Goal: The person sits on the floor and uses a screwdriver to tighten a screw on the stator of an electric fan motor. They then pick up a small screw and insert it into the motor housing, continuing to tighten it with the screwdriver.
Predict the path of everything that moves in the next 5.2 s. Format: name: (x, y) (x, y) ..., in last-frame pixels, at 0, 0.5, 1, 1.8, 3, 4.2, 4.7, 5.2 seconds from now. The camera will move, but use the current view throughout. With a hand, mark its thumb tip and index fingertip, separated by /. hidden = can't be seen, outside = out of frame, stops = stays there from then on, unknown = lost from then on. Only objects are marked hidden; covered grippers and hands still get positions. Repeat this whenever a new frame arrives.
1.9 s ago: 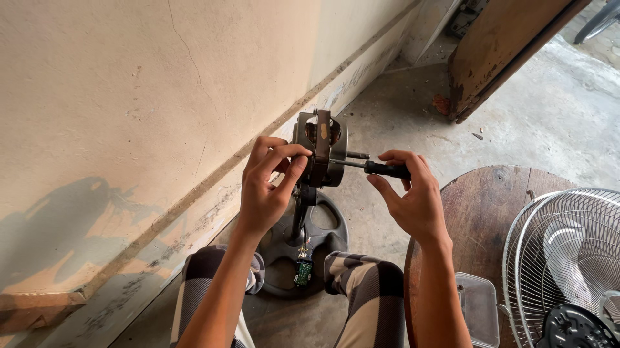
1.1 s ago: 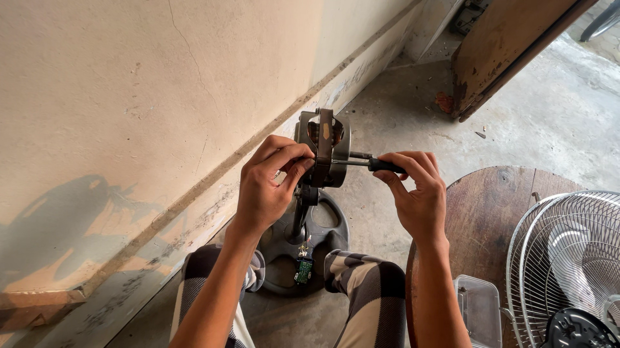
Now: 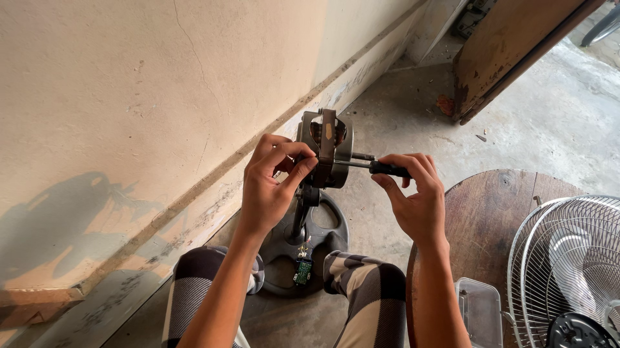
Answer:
left hand: (315, 162)/(314, 155) (312, 163)/(313, 158) (313, 166)/(313, 161) (312, 166)/(311, 162) (306, 171)/(310, 157) (306, 171)/(310, 160) (305, 173)/(311, 165) (313, 173)/(315, 157)
right hand: (371, 175)/(381, 160) (374, 174)/(380, 160) (374, 174)/(378, 160) (376, 173)/(379, 165) (379, 181)/(386, 167) (382, 178)/(385, 171) (384, 175)/(385, 174) (375, 185)/(384, 171)

